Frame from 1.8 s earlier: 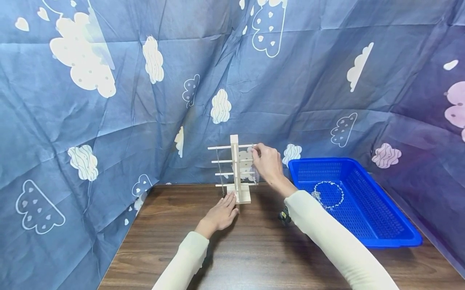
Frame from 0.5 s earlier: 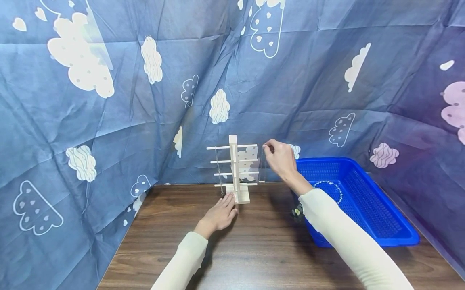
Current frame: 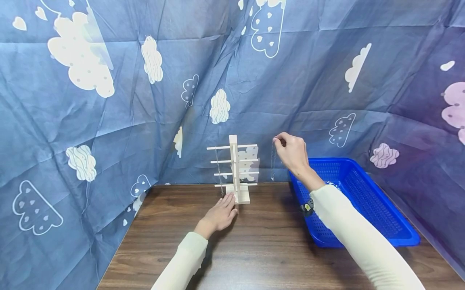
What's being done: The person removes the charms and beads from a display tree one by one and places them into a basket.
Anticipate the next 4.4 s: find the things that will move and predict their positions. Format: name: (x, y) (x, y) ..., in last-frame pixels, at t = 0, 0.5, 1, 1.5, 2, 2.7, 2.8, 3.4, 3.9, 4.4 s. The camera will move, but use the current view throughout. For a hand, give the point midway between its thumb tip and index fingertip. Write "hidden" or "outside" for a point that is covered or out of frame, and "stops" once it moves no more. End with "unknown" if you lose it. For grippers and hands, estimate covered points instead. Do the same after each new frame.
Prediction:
silver chain necklace with bar pendant: (273, 161) (285, 152) (295, 149) (304, 151) (315, 154) (318, 167) (318, 170) (318, 183) (313, 197) (311, 203)
right hand: (282, 139) (296, 131) (307, 126) (317, 127) (328, 130) (332, 144) (332, 146) (331, 161) (325, 178) (323, 189)

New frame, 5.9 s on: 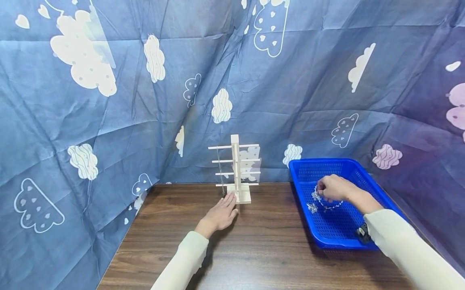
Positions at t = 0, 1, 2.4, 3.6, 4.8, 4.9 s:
left hand: (244, 203) (244, 203) (244, 203) (244, 203) (242, 195) (240, 194)
right hand: (327, 195) (294, 174) (254, 188) (249, 205) stops

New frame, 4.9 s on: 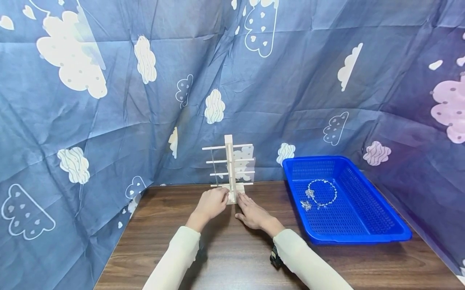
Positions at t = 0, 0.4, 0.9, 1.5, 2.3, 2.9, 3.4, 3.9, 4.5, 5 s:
thin dark chain necklace: (215, 171) (215, 171) (215, 171) (215, 173) (211, 173) (198, 176) (198, 175) (196, 178) (197, 179) (201, 177)
left hand: (235, 193) (227, 180) (215, 161) (218, 151) (210, 150) (199, 150) (195, 150) (194, 149) (196, 149) (199, 149)

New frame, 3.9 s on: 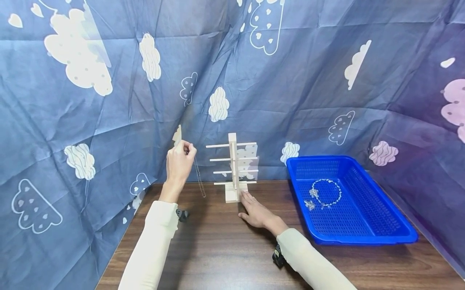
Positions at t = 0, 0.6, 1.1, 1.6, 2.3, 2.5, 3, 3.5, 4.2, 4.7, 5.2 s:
thin dark chain necklace: (200, 176) (200, 177) (205, 176) (207, 178) (218, 180) (222, 180) (238, 178) (252, 176) (275, 167) (284, 171) (298, 172)
left hand: (197, 147) (200, 147) (202, 148) (207, 148) (219, 146) (224, 147) (241, 145) (258, 144) (283, 138) (297, 135) (312, 137)
right hand: (247, 204) (249, 200) (254, 198) (261, 190) (282, 181) (288, 180) (309, 182) (330, 186) (368, 191) (382, 199) (382, 200)

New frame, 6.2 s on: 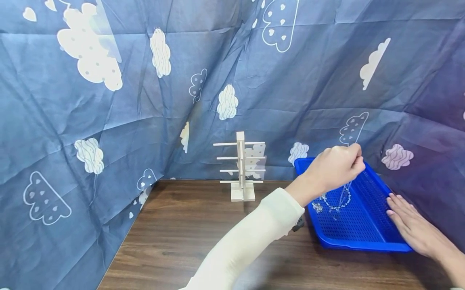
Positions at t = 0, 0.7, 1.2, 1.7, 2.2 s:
thin dark chain necklace: (344, 195) (354, 216) (348, 223) (345, 226) (343, 232)
left hand: (366, 161) (380, 188) (372, 200) (369, 208) (364, 210)

